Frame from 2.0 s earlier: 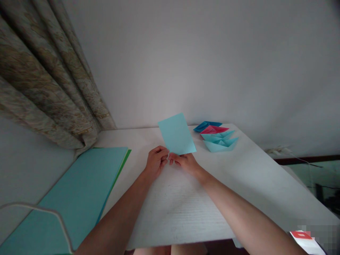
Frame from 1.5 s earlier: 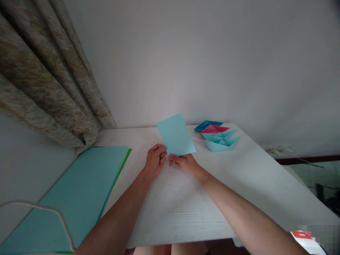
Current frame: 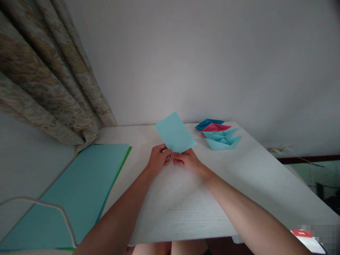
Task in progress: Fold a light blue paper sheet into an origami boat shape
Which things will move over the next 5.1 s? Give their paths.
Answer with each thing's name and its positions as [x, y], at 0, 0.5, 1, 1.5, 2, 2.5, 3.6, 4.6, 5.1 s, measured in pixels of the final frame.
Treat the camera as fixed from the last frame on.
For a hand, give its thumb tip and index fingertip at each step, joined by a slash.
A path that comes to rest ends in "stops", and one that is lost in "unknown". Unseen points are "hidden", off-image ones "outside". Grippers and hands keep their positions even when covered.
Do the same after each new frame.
light blue folded paper sheet: [175, 133] [175, 133] [173, 135] [165, 135] [165, 137] [164, 136] [172, 152] [175, 165] [178, 166]
left hand: [174, 151]/[171, 153] [173, 147]/[168, 154] [168, 141]/[164, 149] [166, 141]/[165, 147] [167, 143]/[164, 144] [168, 142]/[164, 145] [167, 145]/[166, 148] [171, 151]/[170, 153] [171, 149]/[172, 152]
right hand: [172, 154]/[174, 158] [172, 154]/[175, 158] [170, 156]/[173, 158] [172, 150]/[174, 157] [169, 153]/[174, 157] [179, 145]/[182, 149] [179, 145]/[184, 149] [178, 148]/[176, 150] [175, 146]/[172, 149]

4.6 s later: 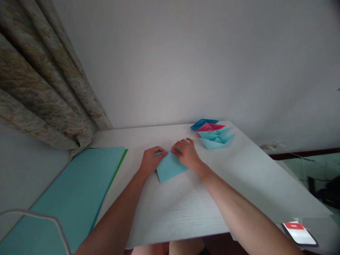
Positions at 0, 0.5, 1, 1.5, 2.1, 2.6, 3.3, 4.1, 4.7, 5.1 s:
light blue folded paper sheet: [171, 166] [173, 167] [169, 163] [157, 150] [170, 154] [170, 152] [168, 150] [168, 154] [166, 151] [166, 149]
left hand: [166, 152]/[165, 154] [166, 150]/[168, 153] [162, 147]/[164, 151] [142, 141]/[144, 145] [164, 149]/[161, 148] [165, 153]/[164, 150] [161, 145]/[161, 147] [163, 155]/[163, 151] [154, 150]/[151, 148] [154, 141]/[157, 144]
right hand: [174, 149]/[172, 151] [170, 147]/[167, 150] [174, 148]/[170, 150] [189, 141]/[186, 143] [177, 142]/[179, 145] [174, 149]/[175, 146] [174, 151]/[174, 146] [175, 154]/[172, 148] [178, 149]/[179, 147] [178, 144]/[178, 138]

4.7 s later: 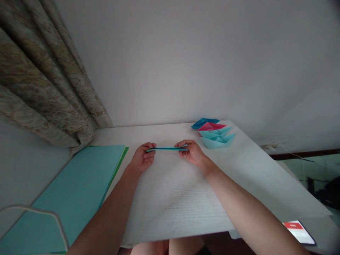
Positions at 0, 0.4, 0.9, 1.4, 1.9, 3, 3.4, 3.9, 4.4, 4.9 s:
light blue folded paper sheet: [167, 149] [167, 148] [168, 149] [169, 150] [171, 150] [171, 170] [170, 172] [172, 168] [170, 173] [171, 184]
left hand: [154, 148]/[152, 146] [155, 139]/[157, 143] [154, 138]/[157, 142] [151, 138]/[156, 138] [152, 139]/[157, 138] [162, 153]/[162, 152] [156, 147]/[156, 143] [173, 166]/[178, 162] [167, 168]/[169, 157] [169, 180]/[172, 165]
right hand: [179, 148]/[180, 146] [179, 142]/[179, 137] [177, 143]/[178, 139] [177, 143]/[177, 140] [178, 143]/[178, 140] [186, 137]/[178, 152] [178, 156]/[177, 157] [180, 153]/[179, 156] unknown

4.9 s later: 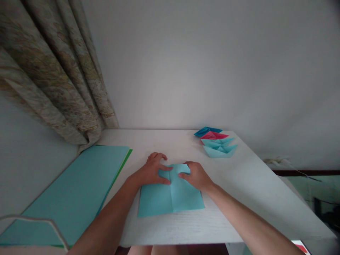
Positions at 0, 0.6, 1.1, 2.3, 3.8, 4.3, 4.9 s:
light blue folded paper sheet: [171, 190] [169, 182] [170, 183] stops
left hand: [169, 186]/[173, 170] [169, 173]/[175, 168] [169, 178]/[170, 162] [171, 179]/[172, 171] [170, 179]/[170, 163] stops
right hand: [178, 174]/[180, 172] [178, 171]/[175, 164] [184, 178]/[170, 167] [179, 177]/[169, 170] [175, 177]/[169, 173] [175, 179]/[168, 168] [173, 180]/[168, 168]

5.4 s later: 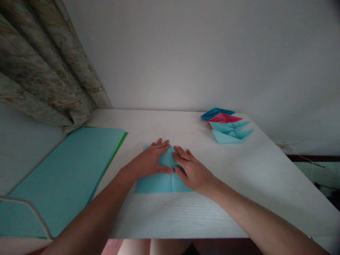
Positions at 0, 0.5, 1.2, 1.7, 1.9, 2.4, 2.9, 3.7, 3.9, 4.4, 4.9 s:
left hand: [172, 171]/[171, 145] [170, 172]/[172, 146] [171, 175]/[172, 145] [170, 175]/[172, 146] [170, 173]/[171, 143] [170, 173]/[172, 146] [170, 173]/[171, 146] [172, 170]/[172, 147] [171, 170]/[172, 147] [171, 169]/[172, 146] [166, 163]/[171, 146]

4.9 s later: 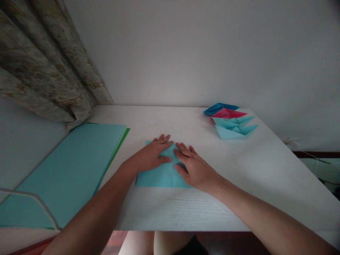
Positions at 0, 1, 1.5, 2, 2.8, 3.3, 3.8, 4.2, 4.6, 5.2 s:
left hand: [169, 159]/[174, 142] [172, 161]/[175, 143] [173, 167]/[175, 143] [174, 167]/[173, 139] [174, 166]/[174, 142] [174, 165]/[174, 142] [169, 163]/[174, 143] [173, 167]/[174, 142] stops
right hand: [176, 165]/[172, 151] [177, 165]/[172, 151] [178, 166]/[173, 150] [178, 167]/[175, 147] [180, 158]/[174, 144] [178, 162]/[174, 144] unknown

